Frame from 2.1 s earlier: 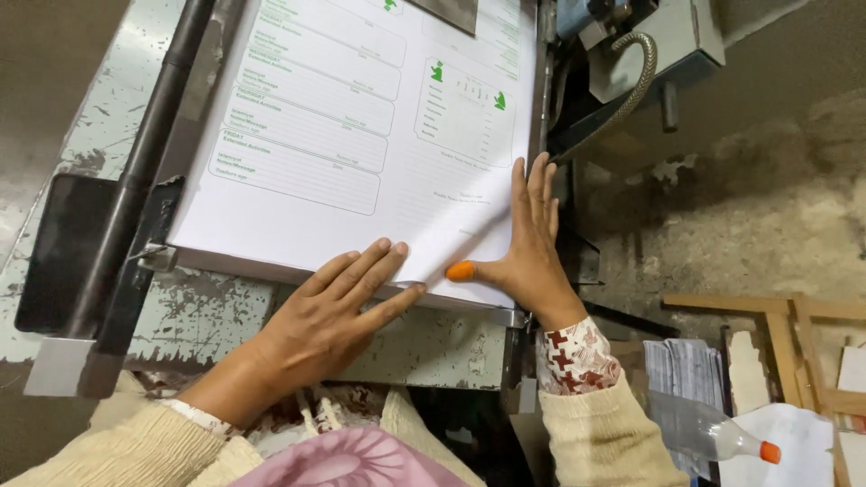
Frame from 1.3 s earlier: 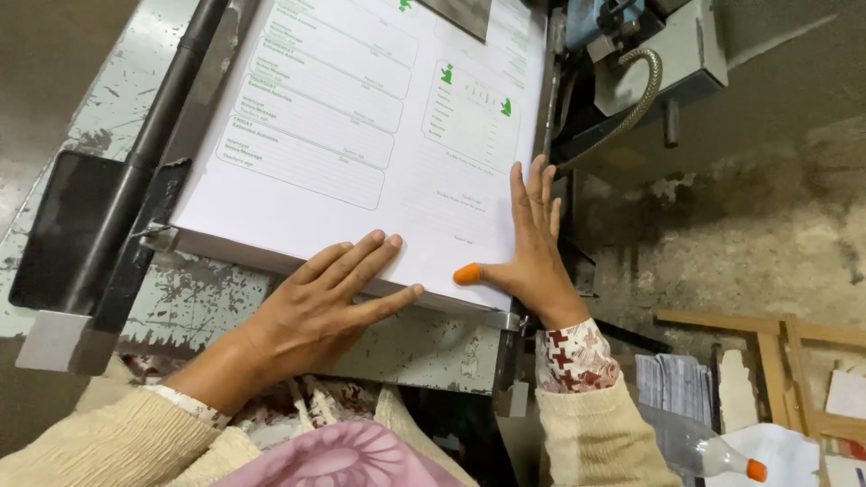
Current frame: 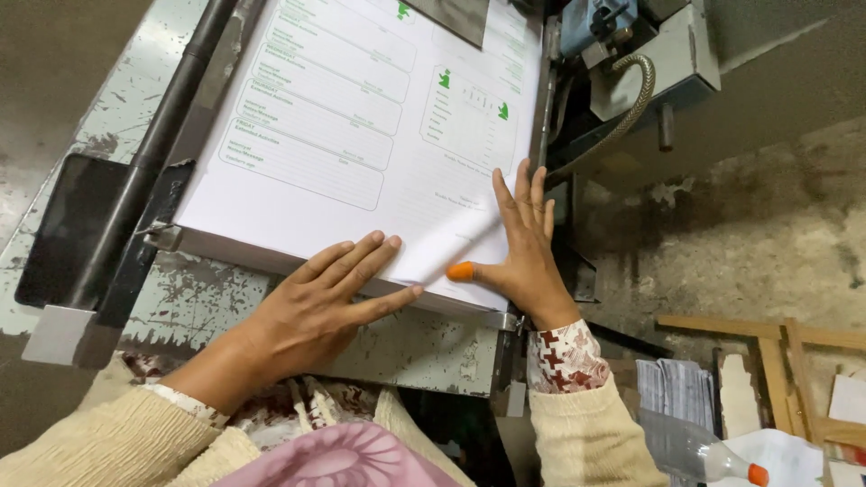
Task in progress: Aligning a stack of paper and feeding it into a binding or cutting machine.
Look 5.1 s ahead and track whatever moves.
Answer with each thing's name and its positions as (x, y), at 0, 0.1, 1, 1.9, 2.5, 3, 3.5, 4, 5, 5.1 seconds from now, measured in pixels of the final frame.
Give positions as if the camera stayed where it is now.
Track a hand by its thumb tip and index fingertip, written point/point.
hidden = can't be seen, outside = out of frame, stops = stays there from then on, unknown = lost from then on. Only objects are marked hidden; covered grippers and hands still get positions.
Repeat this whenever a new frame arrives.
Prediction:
right hand: (446, 274)/(496, 168) (442, 271)/(492, 165) (449, 279)/(499, 171) (454, 286)/(500, 180) (463, 278)/(492, 186) (463, 281)/(503, 184) (461, 276)/(500, 185) (495, 293)/(543, 238) (464, 295)/(536, 227) (464, 297)/(540, 228)

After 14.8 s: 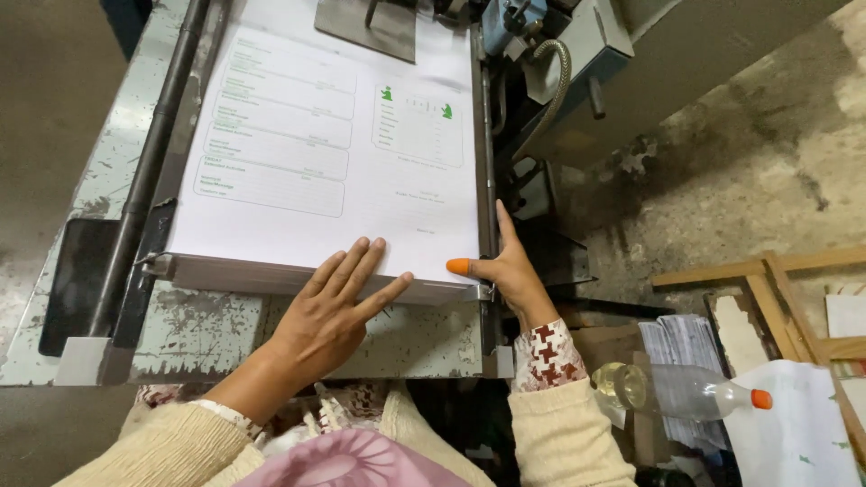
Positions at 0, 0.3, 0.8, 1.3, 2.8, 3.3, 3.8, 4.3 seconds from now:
left hand: (353, 313)/(409, 275) (355, 314)/(406, 278) (355, 315)/(410, 279) (355, 314)/(411, 280) (350, 316)/(404, 280) (343, 320)/(400, 288) (343, 319)/(389, 283) (341, 317)/(388, 281)
right hand: (439, 264)/(498, 198) (435, 265)/(496, 199) (437, 265)/(498, 201) (433, 266)/(495, 199) (422, 258)/(483, 198) (423, 270)/(475, 205) (429, 270)/(458, 211) (437, 275)/(476, 214)

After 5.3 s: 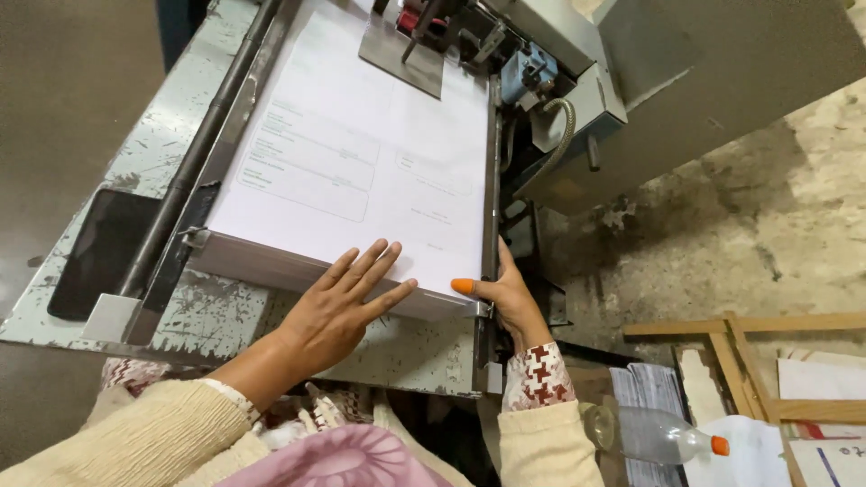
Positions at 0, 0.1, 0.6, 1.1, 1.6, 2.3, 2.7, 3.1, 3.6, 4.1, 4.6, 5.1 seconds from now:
left hand: (356, 312)/(414, 281) (356, 314)/(413, 283) (356, 314)/(412, 286) (357, 316)/(415, 286) (358, 315)/(415, 286) (351, 316)/(408, 282) (351, 317)/(408, 282) (353, 316)/(404, 286) (340, 313)/(399, 280) (354, 323)/(402, 298) (359, 322)/(399, 295) (350, 309)/(398, 273)
right hand: (444, 285)/(488, 230) (447, 286)/(490, 232) (434, 272)/(495, 225) (439, 283)/(491, 229) (430, 266)/(494, 223) (434, 274)/(489, 225) (446, 283)/(496, 230) (435, 275)/(489, 226) (449, 285)/(474, 233) (439, 273)/(470, 239) (440, 267)/(480, 242) (424, 258)/(476, 219)

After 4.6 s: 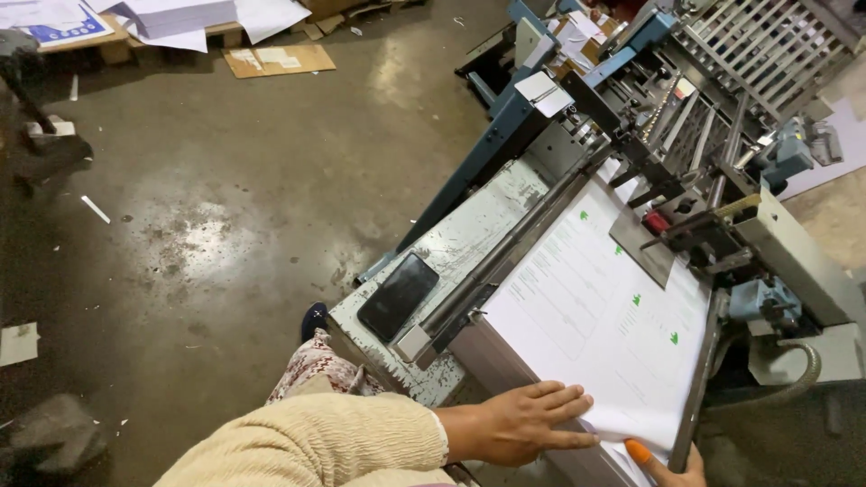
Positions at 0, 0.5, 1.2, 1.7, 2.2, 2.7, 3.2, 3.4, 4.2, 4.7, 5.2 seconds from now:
left hand: (544, 441)/(595, 439) (538, 425)/(599, 420) (546, 431)/(611, 432) (547, 429)/(615, 428) (549, 433)/(612, 438) (546, 430)/(616, 430) (547, 433)/(616, 436) (546, 431)/(614, 431) (543, 435)/(614, 438) (546, 432)/(607, 432) (541, 426)/(615, 429)
right hand: (632, 436)/(674, 434) (621, 419)/(676, 410) (636, 443)/(699, 430) (641, 452)/(697, 427) (636, 432)/(705, 426) (648, 445)/(707, 425) (641, 435)/(707, 426) (641, 434)/(705, 424) (640, 439)/(717, 427) (638, 433)/(724, 396) (641, 447)/(719, 397)

